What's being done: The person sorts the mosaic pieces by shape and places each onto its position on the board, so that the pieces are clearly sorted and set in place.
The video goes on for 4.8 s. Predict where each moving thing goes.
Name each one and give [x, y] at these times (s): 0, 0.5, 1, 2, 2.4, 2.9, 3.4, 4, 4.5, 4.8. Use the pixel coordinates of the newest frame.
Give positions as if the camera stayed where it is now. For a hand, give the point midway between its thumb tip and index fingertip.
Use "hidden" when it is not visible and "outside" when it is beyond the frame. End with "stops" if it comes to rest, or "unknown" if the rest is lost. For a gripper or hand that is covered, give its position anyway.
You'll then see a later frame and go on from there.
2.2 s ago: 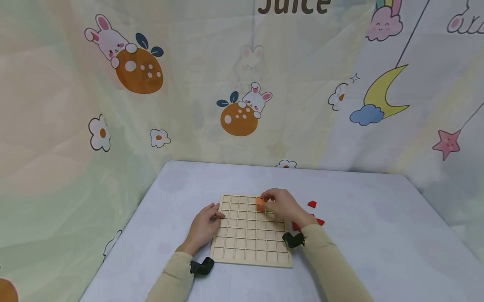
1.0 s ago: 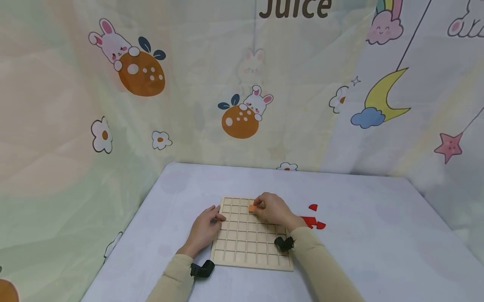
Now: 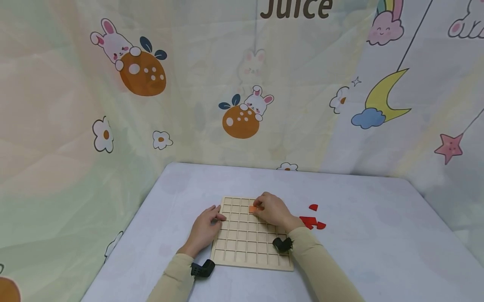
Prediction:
right hand: [255, 211] [260, 211] [267, 213] [295, 207] [305, 210] [310, 215] [316, 219] [316, 222] [315, 220] [314, 217]

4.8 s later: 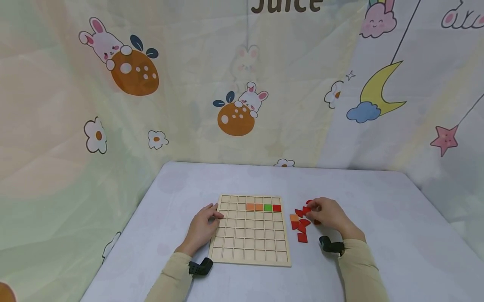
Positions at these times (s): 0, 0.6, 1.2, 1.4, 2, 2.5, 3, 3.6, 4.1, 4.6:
red square tile: [306, 210] [300, 206] [288, 206] [283, 205] [269, 212] [267, 211] [261, 209] [253, 206] [248, 205] [243, 207]
right hand: [310, 213] [302, 208] [290, 208] [286, 208] [270, 213] [268, 213] [262, 211] [255, 207] [248, 208] [244, 210]

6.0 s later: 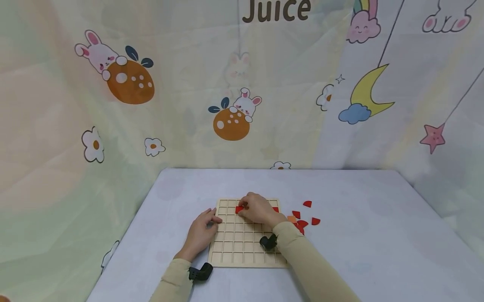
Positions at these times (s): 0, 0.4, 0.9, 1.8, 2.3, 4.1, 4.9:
right hand: [240, 211] [240, 211] [240, 212] [252, 214] [259, 216] [291, 206] [296, 212]

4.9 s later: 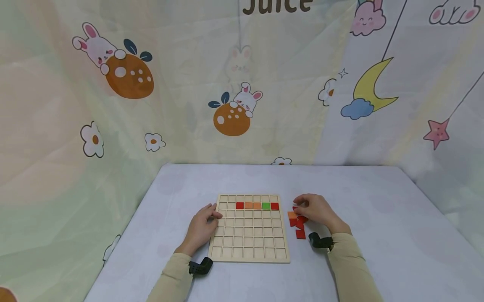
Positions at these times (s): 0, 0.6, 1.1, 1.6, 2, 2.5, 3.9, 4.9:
orange square tile: [293, 215] [292, 214] [291, 212] [290, 210] [289, 208] [288, 207] [274, 206] [258, 207]
right hand: [297, 208] [295, 212] [294, 210] [293, 211] [293, 210] [292, 209] [276, 208] [261, 209]

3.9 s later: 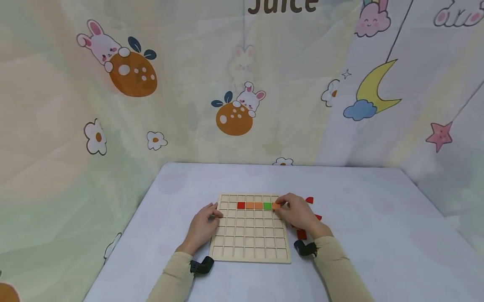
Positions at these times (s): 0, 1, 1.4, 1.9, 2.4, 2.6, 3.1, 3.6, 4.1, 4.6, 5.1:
orange square tile: [276, 206] [260, 206] [254, 207] [251, 206] [241, 205] [240, 204] [236, 202] [235, 203] [233, 204] stops
right hand: [278, 208] [263, 209] [255, 210] [250, 208] [242, 206] [240, 205] [236, 203] stops

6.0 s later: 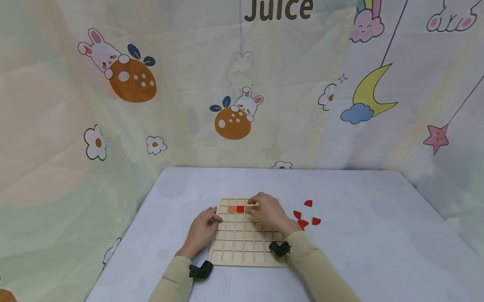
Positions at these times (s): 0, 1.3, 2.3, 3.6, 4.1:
right hand: [249, 209] [273, 209] [294, 224] [303, 241] [303, 243]

